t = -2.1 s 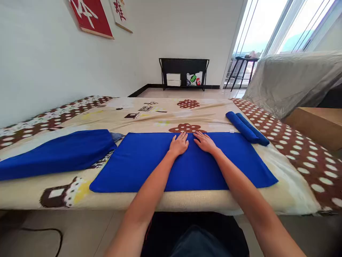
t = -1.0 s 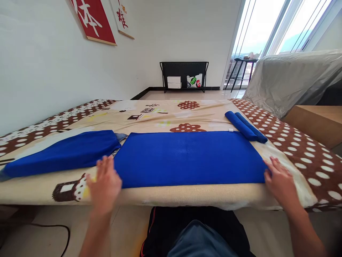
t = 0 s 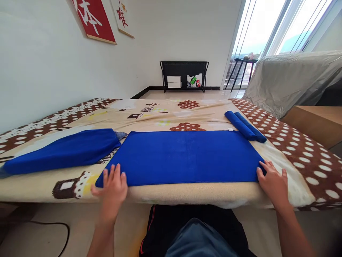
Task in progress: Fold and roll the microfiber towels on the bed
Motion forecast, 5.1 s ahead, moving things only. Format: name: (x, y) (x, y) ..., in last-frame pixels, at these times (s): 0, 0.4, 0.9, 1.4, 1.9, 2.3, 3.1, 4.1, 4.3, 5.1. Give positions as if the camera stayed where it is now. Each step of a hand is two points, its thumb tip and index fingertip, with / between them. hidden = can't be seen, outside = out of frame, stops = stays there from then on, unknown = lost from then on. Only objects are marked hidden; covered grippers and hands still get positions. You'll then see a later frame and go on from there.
left hand: (122, 173)/(120, 164) (195, 145)/(193, 137) (151, 140)/(148, 134) (179, 142)/(178, 135) (144, 135)/(136, 132) (165, 136)/(162, 131) (146, 144)/(142, 137) (164, 157)/(168, 144) (194, 163)/(196, 152) (154, 150)/(155, 141)
right hand: (258, 167)/(256, 156) (188, 144)/(188, 138) (222, 140)/(223, 134) (200, 141)/(199, 135) (230, 134)/(233, 131) (215, 136)/(218, 132) (230, 141)/(231, 136) (224, 157)/(218, 148) (192, 164)/(189, 153) (242, 170)/(240, 161)

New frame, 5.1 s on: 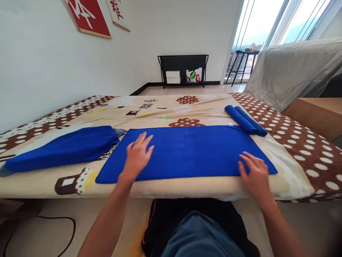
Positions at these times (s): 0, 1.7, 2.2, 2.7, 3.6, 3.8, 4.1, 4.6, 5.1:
blue microfiber towel: (186, 151) (199, 86) (188, 86) (188, 88) (185, 107) (186, 110) (188, 96) (190, 144) (190, 149)
left hand: (152, 146)/(152, 137) (122, 21)/(118, 23) unknown

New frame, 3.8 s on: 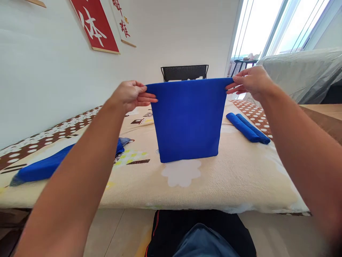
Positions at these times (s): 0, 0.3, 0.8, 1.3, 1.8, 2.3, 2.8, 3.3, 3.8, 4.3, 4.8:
blue microfiber towel: (190, 120) (191, 106) (193, 152) (194, 157) stops
left hand: (148, 89)/(145, 89) (152, 84)/(148, 85) (157, 179)/(159, 179) (164, 189)/(160, 190) (165, 179)/(160, 187) (160, 182)/(156, 190) (187, 168)/(192, 155) (176, 185)/(175, 170) (193, 153)/(193, 145) (183, 141)/(183, 135) (182, 136)/(180, 131)
right hand: (233, 81)/(234, 82) (233, 76)/(232, 76) (238, 169)/(238, 172) (236, 180)/(238, 185) (232, 179)/(240, 186) (236, 180)/(244, 187) (200, 163)/(194, 154) (221, 178)/(221, 165) (190, 155)/(188, 148) (192, 143)/(190, 136) (201, 136)/(203, 131)

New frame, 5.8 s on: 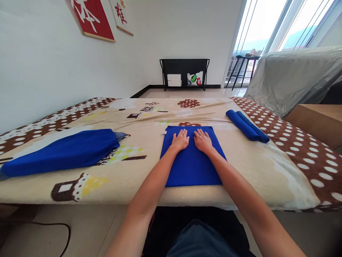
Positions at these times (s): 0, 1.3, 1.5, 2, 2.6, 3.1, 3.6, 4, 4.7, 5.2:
left hand: (188, 139)/(186, 133) (162, 191)/(171, 182) (189, 181)/(197, 167) (161, 183)/(165, 168) (170, 149)/(168, 141) (182, 137)/(180, 131) (185, 146)/(184, 138) (182, 189)/(190, 174) (147, 187)/(159, 183) (193, 161)/(198, 149)
right hand: (194, 139)/(195, 132) (232, 189)/(225, 180) (203, 181)/(195, 170) (228, 179)/(223, 165) (210, 146)/(212, 139) (196, 137)/(197, 130) (197, 144)/(197, 137) (204, 185)/(195, 171) (236, 184)/(228, 180) (191, 163)/(185, 152)

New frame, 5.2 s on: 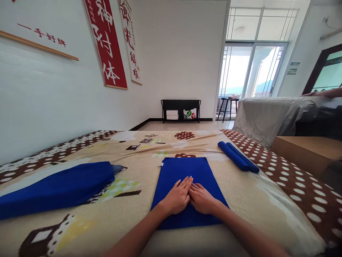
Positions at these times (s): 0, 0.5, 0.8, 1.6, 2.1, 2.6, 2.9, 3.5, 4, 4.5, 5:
left hand: (190, 195)/(195, 181) (160, 217)/(169, 207) (146, 231)/(156, 222) (148, 217)/(154, 218) (162, 213)/(164, 212) (181, 227)/(187, 212) (157, 227)/(166, 211) (150, 221)/(156, 214) (147, 227)/(153, 220) (147, 220)/(150, 219) (140, 230)/(143, 230)
right hand: (188, 198)/(182, 185) (217, 211)/(211, 197) (232, 224)/(223, 215) (231, 210)/(228, 208) (216, 207)/(219, 203) (203, 227)/(195, 213) (226, 227)/(220, 212) (230, 219)/(225, 213) (234, 222)/(225, 212) (234, 216)/(228, 212) (241, 225)/(235, 224)

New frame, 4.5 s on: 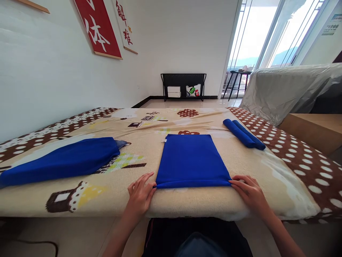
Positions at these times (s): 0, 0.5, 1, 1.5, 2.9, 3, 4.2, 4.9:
left hand: (153, 188)/(156, 187) (147, 196)/(150, 196) (158, 192)/(167, 185) (175, 197)/(183, 191) (174, 189)/(180, 180) (167, 189)/(172, 179) (183, 182)/(183, 170) (190, 176)/(190, 167)
right hand: (234, 186)/(229, 182) (241, 193)/(235, 192) (230, 191)/(223, 185) (215, 194)/(208, 189) (216, 188)/(211, 181) (222, 188)/(218, 180) (207, 179)/(208, 167) (197, 175)/(194, 166)

